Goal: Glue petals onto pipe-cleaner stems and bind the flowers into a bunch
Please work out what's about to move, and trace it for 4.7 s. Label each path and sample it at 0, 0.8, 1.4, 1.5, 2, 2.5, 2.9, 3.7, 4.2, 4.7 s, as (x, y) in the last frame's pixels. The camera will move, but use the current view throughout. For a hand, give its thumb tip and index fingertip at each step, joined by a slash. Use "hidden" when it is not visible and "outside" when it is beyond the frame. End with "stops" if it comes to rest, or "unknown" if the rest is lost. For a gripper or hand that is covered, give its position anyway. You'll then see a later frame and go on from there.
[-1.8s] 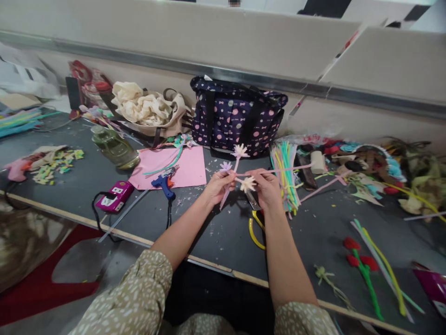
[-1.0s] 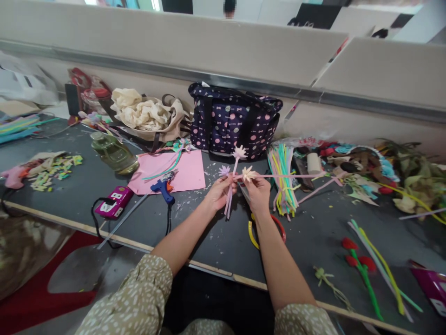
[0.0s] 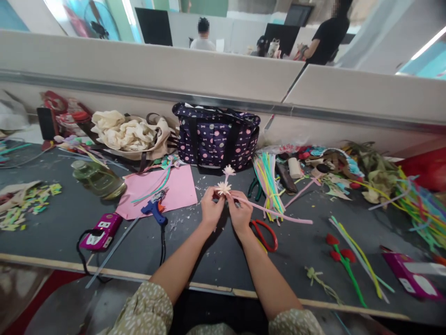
bunch of pipe-cleaner flowers: (225, 187) (226, 190) (226, 193) (226, 193) (226, 194) (225, 195) (227, 196) (229, 198) stops
long pink pipe cleaner: (269, 211) (272, 217) (277, 198) (278, 197) (277, 199) (275, 194) (281, 195) (275, 190) (263, 185) (260, 184)
left hand: (224, 195)/(225, 193) (227, 194)/(225, 198) (229, 194)/(228, 194) (229, 194)/(228, 194) (227, 193)/(228, 193) (228, 195)/(226, 196) (228, 193)/(228, 194) (230, 195)/(230, 195) (233, 199)/(231, 197) (233, 202)/(234, 201)
right hand: (229, 196)/(226, 196) (231, 197)/(227, 196) (236, 193)/(235, 194) (237, 193)/(235, 194) (236, 194)/(234, 195) (235, 194)/(233, 195) (238, 193)/(237, 194) (242, 193)/(239, 193) stops

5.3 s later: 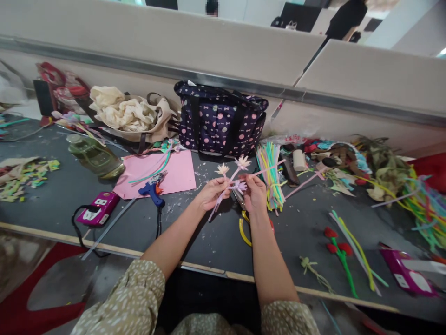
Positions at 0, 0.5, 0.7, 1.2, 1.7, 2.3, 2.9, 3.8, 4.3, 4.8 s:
bunch of pipe-cleaner flowers: (231, 181) (232, 179) (232, 180) (226, 178) (222, 178) (224, 177) (225, 179) (225, 180) (226, 175) (221, 182)
long pink pipe cleaner: (262, 171) (280, 174) (282, 176) (277, 179) (271, 176) (273, 176) (277, 181) (266, 171) (267, 162) (262, 165)
left hand: (231, 184)/(230, 184) (236, 187)/(230, 182) (232, 187)/(230, 184) (226, 180)/(227, 181) (225, 179)/(222, 178) (224, 174)/(223, 179) (228, 178)/(226, 180) (229, 181)/(227, 180) (229, 178)/(227, 176) (222, 186)/(220, 183)
right hand: (246, 176)/(243, 178) (248, 175)/(243, 176) (244, 177)/(239, 177) (235, 181)/(231, 180) (239, 178)/(237, 181) (240, 178)/(238, 180) (242, 179)/(241, 180) (244, 178)/(244, 177) (241, 174)/(241, 181) (237, 176)/(237, 179)

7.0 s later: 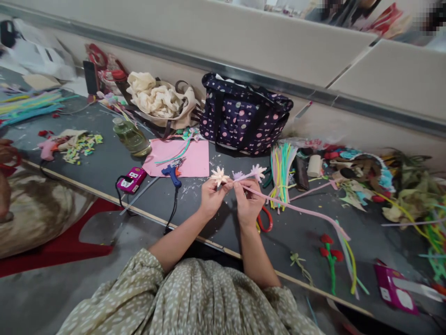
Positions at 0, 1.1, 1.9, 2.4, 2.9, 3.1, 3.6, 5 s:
bunch of pipe-cleaner flowers: (233, 180) (228, 180) (228, 180) (231, 188) (232, 191) (230, 189) (234, 182) (237, 179)
long pink pipe cleaner: (294, 207) (252, 141) (259, 148) (254, 141) (272, 148) (260, 148) (265, 146) (280, 171)
left hand: (233, 182)/(232, 184) (231, 186)/(229, 178) (233, 186)/(228, 174) (234, 210)/(229, 203) (231, 205)/(223, 197) (237, 193)/(229, 190) (240, 188)/(233, 184) (240, 183)/(238, 181)
right hand: (237, 183)/(237, 185) (236, 180)/(239, 174) (232, 182)/(232, 183) (234, 182)/(232, 187) (234, 187)/(233, 189) (232, 190)/(231, 189) (242, 185)/(240, 181) (245, 182)/(248, 178)

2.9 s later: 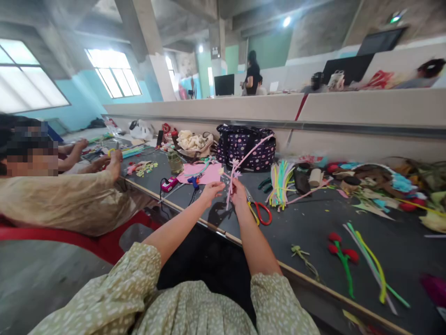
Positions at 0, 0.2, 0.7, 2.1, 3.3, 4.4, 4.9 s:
bunch of pipe-cleaner flowers: (229, 181) (228, 179) (231, 176) (234, 176) (235, 179) (240, 177) (236, 177)
long pink pipe cleaner: (252, 151) (244, 151) (248, 151) (259, 164) (260, 173) (271, 178) (266, 179)
left hand: (226, 186)/(224, 185) (231, 179)/(228, 181) (234, 178)/(231, 178) (237, 178)/(237, 179) (236, 179)/(236, 181) (237, 184)/(234, 178) (234, 182)/(233, 183)
right hand: (231, 179)/(232, 183) (229, 180)/(230, 182) (237, 177)/(237, 178) (238, 176)/(241, 173) (246, 175)/(247, 178) (248, 175)/(248, 179) (241, 176)/(240, 178)

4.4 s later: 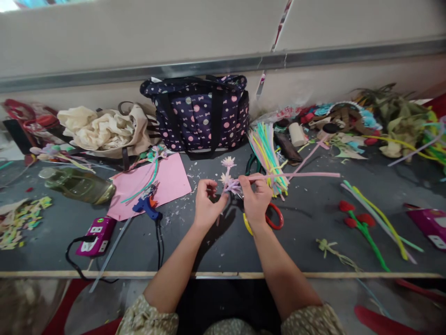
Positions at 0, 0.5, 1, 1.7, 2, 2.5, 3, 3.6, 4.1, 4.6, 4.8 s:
bunch of pipe-cleaner flowers: (228, 183) (222, 186) (221, 186) (216, 188) (218, 188) (222, 188) (222, 189) (220, 190) stops
long pink pipe cleaner: (287, 175) (282, 181) (280, 178) (273, 175) (277, 168) (281, 179) (280, 182) (275, 169) (268, 163) (265, 174) (271, 167)
left hand: (227, 195)/(216, 186) (218, 192)/(219, 194) (219, 193)/(220, 194) (219, 187)/(216, 187) (220, 188)/(218, 187) (225, 190)/(222, 190) stops
right hand: (242, 177)/(242, 183) (232, 184)/(232, 188) (235, 181)/(234, 185) (234, 181)/(234, 186) (237, 179)/(236, 180) (231, 181)/(229, 179) (233, 181)/(234, 184) (234, 184)/(234, 186) (232, 184)/(232, 185) (228, 188)/(228, 187) (228, 188)/(229, 188)

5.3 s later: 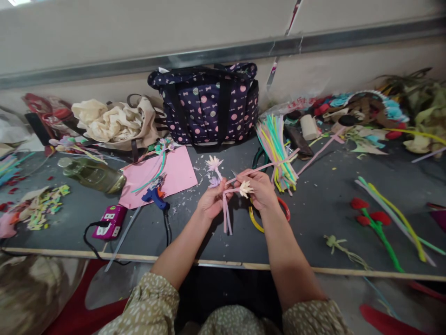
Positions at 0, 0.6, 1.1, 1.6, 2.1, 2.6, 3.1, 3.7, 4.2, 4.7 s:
bunch of pipe-cleaner flowers: (224, 188) (229, 178) (225, 181) (220, 184) (226, 180) (219, 181) stops
long pink pipe cleaner: (265, 167) (287, 170) (286, 178) (280, 173) (290, 183) (281, 199) (275, 196) (277, 176) (273, 182) (275, 173)
left hand: (228, 182)/(225, 182) (216, 178)/(210, 175) (225, 179)/(225, 176) (223, 181)/(220, 180) (224, 183)/(223, 172) (222, 180)/(220, 181) (225, 180)/(222, 177) (222, 177)/(221, 177) (220, 177)/(216, 177) (222, 179)/(220, 176)
right hand: (237, 176)/(239, 178) (243, 171)/(242, 174) (234, 177)/(233, 180) (235, 177)/(236, 179) (240, 172)/(240, 176) (231, 181)/(230, 183) (231, 180)/(228, 182) (235, 175)/(234, 179) (232, 177)/(232, 181) (238, 174)/(239, 175)

